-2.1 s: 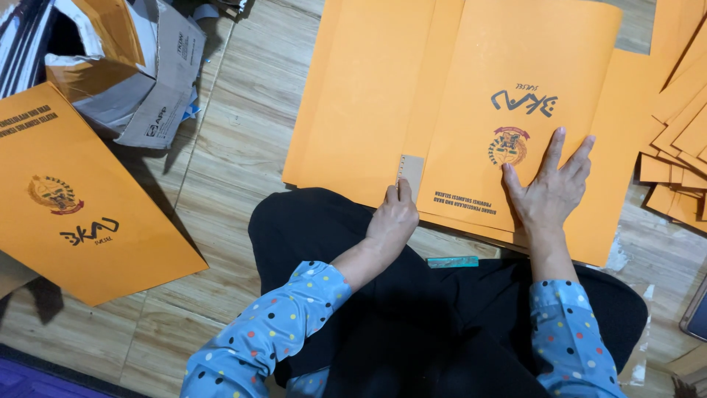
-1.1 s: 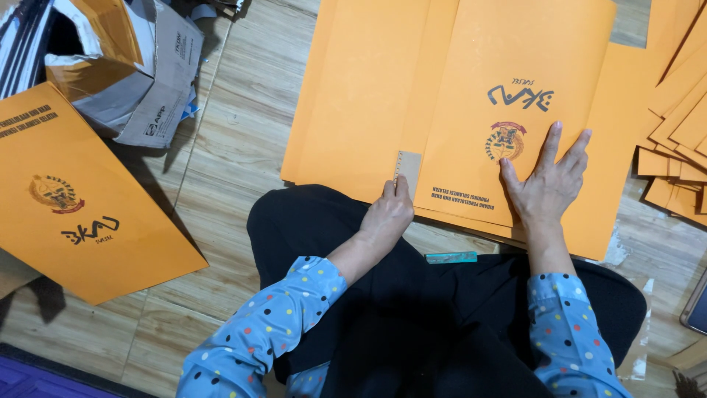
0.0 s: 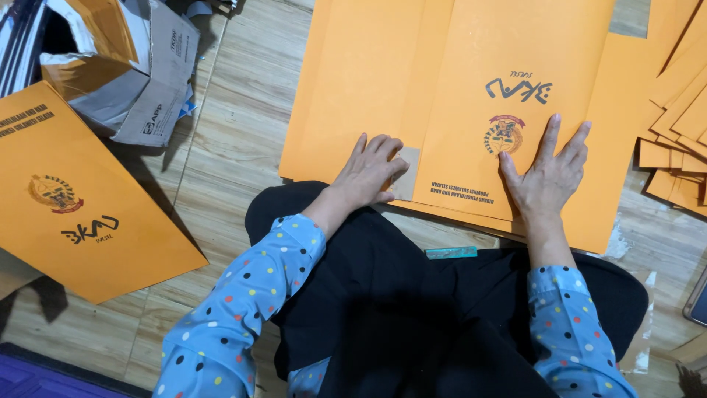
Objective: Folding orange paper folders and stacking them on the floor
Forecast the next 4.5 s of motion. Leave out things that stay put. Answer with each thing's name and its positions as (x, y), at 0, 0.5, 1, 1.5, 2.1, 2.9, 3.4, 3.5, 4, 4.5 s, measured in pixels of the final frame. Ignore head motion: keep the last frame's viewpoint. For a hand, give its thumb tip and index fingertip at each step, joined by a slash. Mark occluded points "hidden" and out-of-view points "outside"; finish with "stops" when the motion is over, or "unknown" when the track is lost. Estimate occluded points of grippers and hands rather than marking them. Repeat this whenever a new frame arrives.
left hand: (389, 198)/(396, 175) (389, 177)/(397, 174) (392, 184)/(397, 174) (383, 178)/(399, 168) (379, 184)/(399, 167) (397, 195)/(398, 173) stops

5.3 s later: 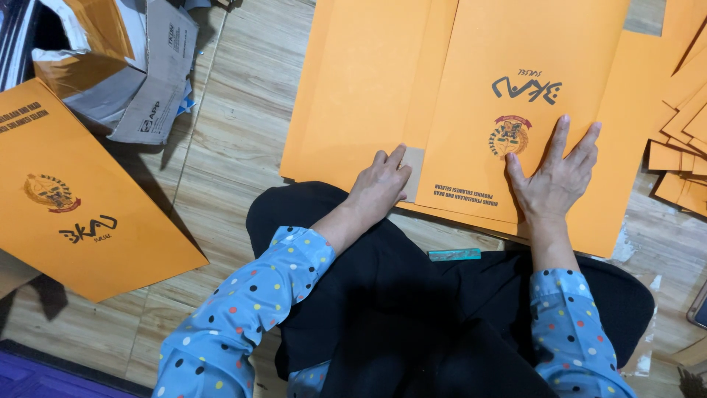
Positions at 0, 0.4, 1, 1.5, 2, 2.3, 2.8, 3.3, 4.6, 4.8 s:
left hand: (402, 199)/(402, 172) (413, 202)/(406, 171) (415, 203)/(408, 170) (415, 202)/(410, 174) (417, 195)/(420, 176) (422, 196)/(421, 180) (426, 192)/(428, 173) (424, 193)/(431, 177) (407, 186)/(424, 174) (404, 175)/(424, 161)

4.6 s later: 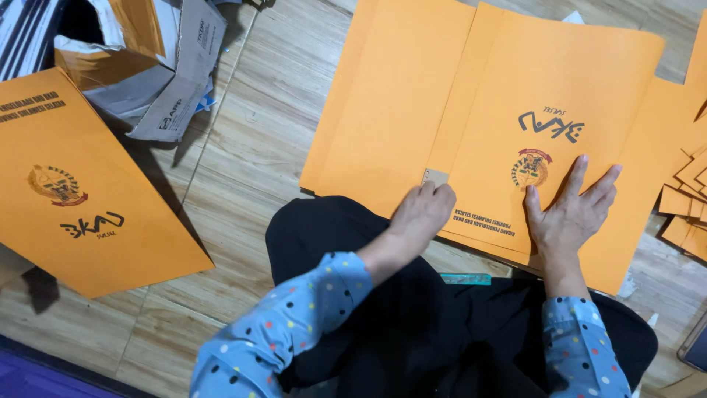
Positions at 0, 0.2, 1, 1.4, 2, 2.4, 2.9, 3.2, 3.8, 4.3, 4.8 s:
left hand: (424, 208)/(443, 198) (422, 197)/(443, 185) (411, 222)/(439, 180) (414, 219)/(440, 179) (414, 221)/(439, 180) (414, 222)/(440, 178) (413, 221)/(424, 167) (413, 221)/(416, 173) (412, 222)/(423, 171) stops

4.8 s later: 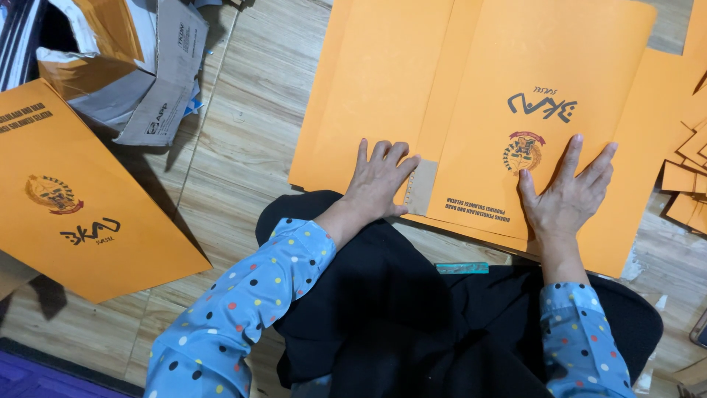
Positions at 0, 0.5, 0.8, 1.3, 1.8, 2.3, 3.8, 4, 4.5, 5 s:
orange printed paper folder: (530, 119) (530, 119) (530, 120) (531, 119) (528, 120) (530, 121) (526, 116) (520, 115) (514, 127) (515, 121)
left hand: (405, 212)/(414, 161) (402, 210)/(415, 156) (402, 209)/(427, 165) (402, 210)/(428, 167) (411, 196)/(431, 169) (413, 198)/(431, 176) (484, 199)/(528, 165) (483, 193)/(529, 164) (483, 207)/(528, 166) (491, 192)/(529, 166)
right hand: (524, 166)/(580, 136) (523, 166)/(579, 137) (522, 166)/(579, 135) (522, 166)/(579, 136) (524, 168)/(579, 136) (521, 172)/(577, 138) (597, 184)/outside (606, 136)/outside (631, 50)/outside (567, 245)/(639, 199)

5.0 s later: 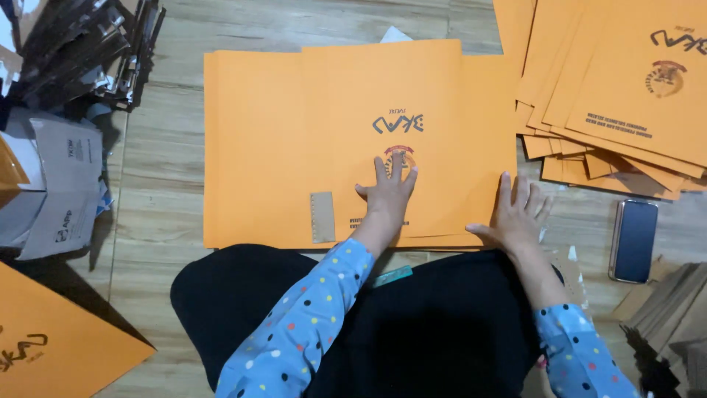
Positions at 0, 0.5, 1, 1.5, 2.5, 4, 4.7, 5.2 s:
orange printed paper folder: (387, 138) (385, 140) (361, 136) (360, 130) (359, 131) (656, 58) stops
orange printed paper folder: (282, 147) (282, 147) (282, 147) (282, 147) (282, 147) (282, 147) (282, 147) (374, 151)
small teal creasing tool: (391, 276) (404, 262) (419, 246) (435, 148) (393, 281) (393, 266) stops
left hand: (388, 203)/(414, 172) (460, 239)/(479, 214) (398, 233)/(405, 190) (389, 239)/(398, 177) (378, 235)/(391, 177) (359, 246)/(374, 235) (369, 245)/(371, 242) (369, 244)/(375, 240)
right hand: (468, 230)/(508, 174) (401, 269)/(404, 259) (421, 260)/(423, 245) (439, 160)/(442, 148) (404, 272)/(405, 260) (585, 168)/(580, 169) (527, 209)/(526, 212) (556, 164)/(538, 180)

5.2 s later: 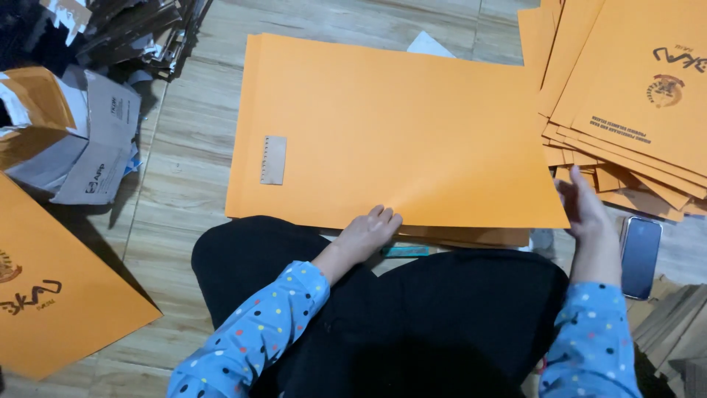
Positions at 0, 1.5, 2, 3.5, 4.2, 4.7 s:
orange printed paper folder: (400, 138) (494, 35) (469, 77) (427, 131) (411, 112) (413, 118)
left hand: (385, 227)/(392, 223) (284, 86)/(273, 85) (301, 110)/(294, 92) (345, 174)/(335, 163) (362, 175)/(355, 170) (356, 179)/(351, 163)

